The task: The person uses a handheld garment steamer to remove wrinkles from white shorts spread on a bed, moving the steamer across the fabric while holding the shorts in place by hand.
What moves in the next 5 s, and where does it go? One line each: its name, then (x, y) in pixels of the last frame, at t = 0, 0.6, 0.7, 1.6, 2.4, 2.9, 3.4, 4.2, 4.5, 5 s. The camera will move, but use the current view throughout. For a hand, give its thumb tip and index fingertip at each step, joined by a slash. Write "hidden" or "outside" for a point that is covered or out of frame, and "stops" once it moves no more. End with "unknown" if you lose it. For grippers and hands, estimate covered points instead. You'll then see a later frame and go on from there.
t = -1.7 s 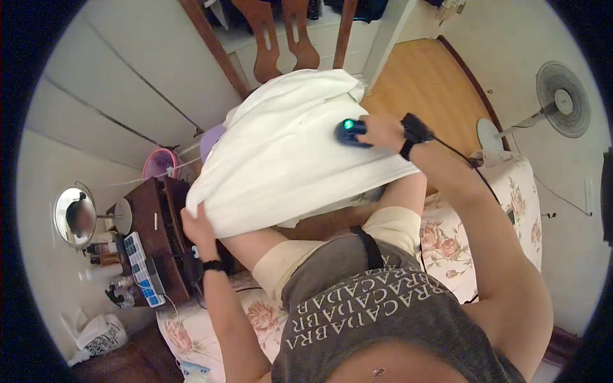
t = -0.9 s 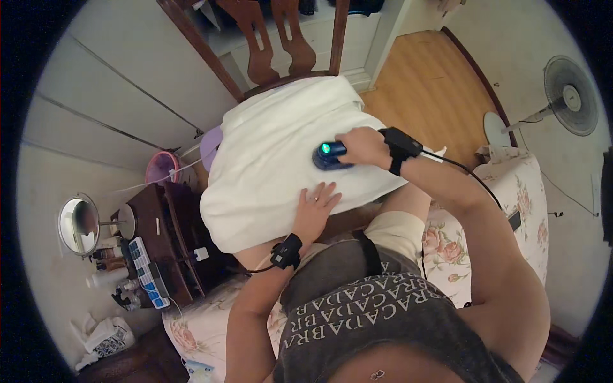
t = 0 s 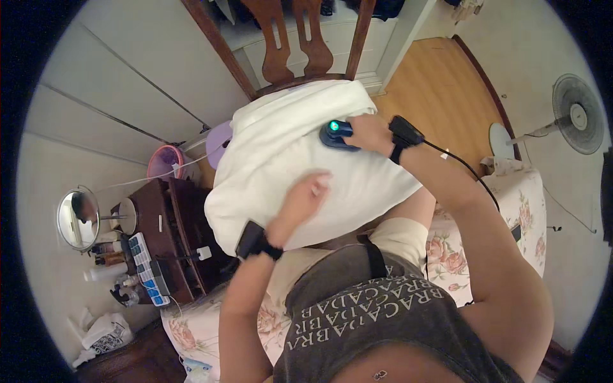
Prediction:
blue handheld garment steamer: (338, 134) (317, 136) (329, 131) (396, 129) (357, 160) (365, 159) (308, 152) (388, 136) (353, 155) (371, 150)
white shorts: (292, 168) (295, 168) (295, 168) (305, 162) (300, 166) (295, 173) (295, 173) (302, 151) (288, 156) (291, 164)
left hand: (327, 193)/(330, 181) (294, 141)/(287, 137) (292, 141)/(286, 138) (304, 172)/(299, 152) (297, 248)/(315, 232) (318, 248)/(317, 246) (296, 234)/(302, 237) (249, 197)/(241, 195) (243, 208)/(235, 200) (271, 224)/(252, 218)
right hand: (346, 139)/(351, 129) (331, 137)/(333, 128) (338, 135)/(339, 126) (403, 135)/(405, 125) (369, 165)/(370, 153) (375, 163)/(377, 149) (318, 160)/(323, 148) (393, 145)/(395, 129) (362, 162)/(366, 147) (379, 159)/(381, 144)

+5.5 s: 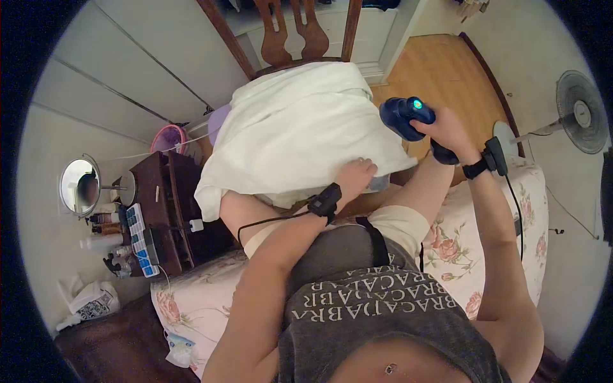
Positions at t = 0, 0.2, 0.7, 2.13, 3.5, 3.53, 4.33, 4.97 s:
blue handheld garment steamer: (409, 117) (374, 128) (318, 162) (373, 120) (318, 161) (315, 161) (387, 144) (317, 152)
white shorts: (297, 134) (295, 135) (288, 140) (296, 121) (294, 127) (294, 127) (287, 127) (285, 124)
left hand: (364, 177)/(368, 170) (370, 197)/(374, 184) (298, 189)/(302, 194) (250, 124)/(252, 134) (234, 126)/(233, 126) (234, 126)/(234, 126) (198, 123)/(204, 123) (274, 159)/(259, 163)
right hand: (412, 124)/(417, 114) (384, 137)/(384, 120) (334, 164)/(334, 152) (379, 126)/(385, 114) (324, 165)/(333, 156) (322, 164)/(331, 155) (389, 151)/(397, 139) (328, 158)/(334, 147)

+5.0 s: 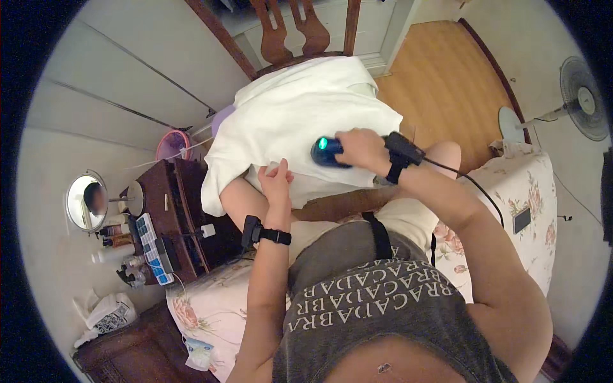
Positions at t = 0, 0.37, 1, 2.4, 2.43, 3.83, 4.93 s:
blue handheld garment steamer: (328, 151) (354, 121) (400, 99) (436, 112) (440, 112) (436, 119) (397, 118)
white shorts: (292, 123) (293, 125) (302, 113) (306, 105) (308, 104) (325, 113) (310, 116)
left hand: (284, 160)/(268, 164) (303, 171)/(307, 172) (355, 163)/(362, 144) (399, 142)/(408, 122) (399, 145)/(407, 126) (364, 102)/(359, 93) (349, 167)/(345, 166)
right hand: (339, 157)/(344, 145) (364, 126)/(369, 116) (400, 102)/(410, 114) (437, 120)/(442, 118) (439, 120)/(444, 118) (440, 124)/(444, 121) (402, 127)/(406, 117)

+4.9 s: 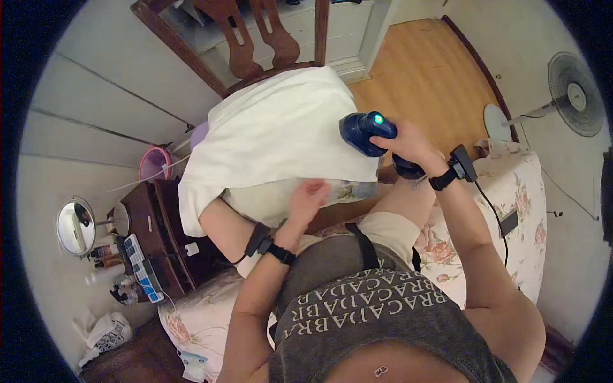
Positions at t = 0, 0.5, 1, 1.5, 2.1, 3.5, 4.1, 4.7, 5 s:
blue handheld garment steamer: (370, 132) (393, 137) (346, 148) (306, 168) (310, 146) (392, 133) (307, 171) (360, 153) (302, 172)
white shorts: (278, 136) (291, 129) (284, 131) (271, 136) (267, 137) (289, 133) (278, 137) stops
left hand: (323, 183)/(319, 181) (335, 162)/(340, 168) (327, 179)/(329, 182) (276, 177)/(274, 181) (272, 180)/(268, 187) (319, 178)/(314, 174) (231, 173)/(227, 179) (185, 168)/(184, 169) (211, 173)/(209, 171)
right hand: (374, 142)/(380, 129) (400, 146)/(404, 134) (356, 155)/(360, 139) (319, 173)/(322, 160) (322, 151)/(325, 139) (398, 141)/(401, 127) (321, 177)/(323, 164) (368, 162)/(372, 150) (314, 178)/(317, 166)

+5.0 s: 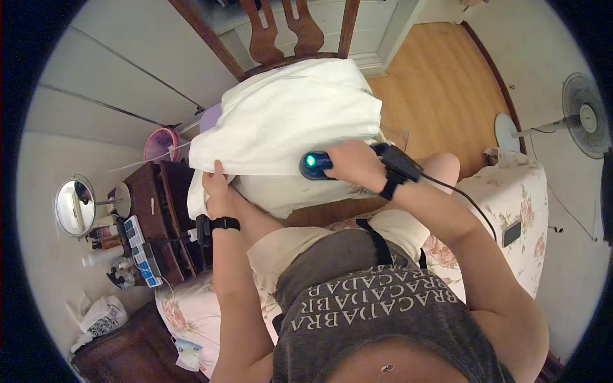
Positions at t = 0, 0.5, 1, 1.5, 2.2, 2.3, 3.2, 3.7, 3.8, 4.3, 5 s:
blue handheld garment steamer: (316, 165) (357, 151) (411, 118) (356, 139) (331, 131) (331, 110) (376, 110) (334, 162) (325, 146) (298, 140) (277, 162)
white shorts: (289, 123) (284, 125) (286, 122) (287, 131) (285, 134) (286, 133) (288, 135) (284, 141) stops
left hand: (218, 160)/(216, 158) (212, 167)/(206, 167) (331, 170)/(338, 158) (338, 193)/(344, 189) (335, 203)/(345, 198) (336, 203)/(346, 197) (366, 202)/(368, 195) (289, 198)/(280, 193) (274, 193)/(255, 189) (263, 190)/(233, 187) (246, 199)/(243, 191)
right hand: (328, 171)/(332, 159) (368, 157)/(371, 145) (413, 127)/(418, 122) (366, 148)/(373, 135) (345, 137)/(348, 126) (341, 121)/(344, 111) (379, 118)/(385, 107) (347, 166)/(349, 151) (338, 150)/(342, 138) (312, 144)/(315, 133) (290, 166)/(294, 153)

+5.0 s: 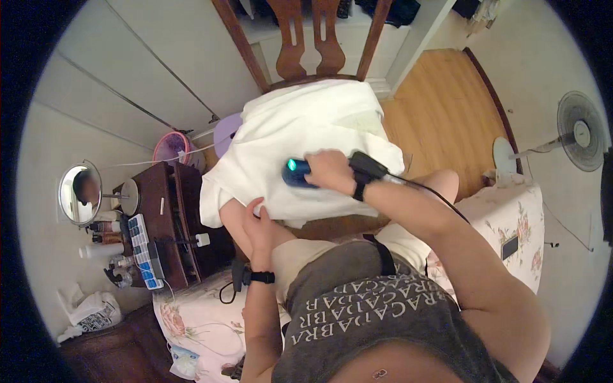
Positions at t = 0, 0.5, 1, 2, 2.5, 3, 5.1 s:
blue handheld garment steamer: (299, 171) (338, 157) (341, 161) (337, 177) (344, 151) (343, 185) (378, 127)
white shorts: (301, 153) (301, 153) (298, 154) (300, 155) (300, 153) (298, 151) (313, 150)
left hand: (264, 205)/(262, 196) (261, 204)/(259, 195) (271, 192)/(266, 177) (260, 201)/(242, 175) (284, 202)/(262, 197) (298, 208)/(295, 211) (343, 195)/(358, 173)
right hand: (311, 176)/(315, 164) (348, 163)/(354, 154) (350, 167)/(355, 154) (345, 182)/(349, 172) (354, 158)/(358, 148) (356, 188)/(357, 178) (385, 133)/(392, 127)

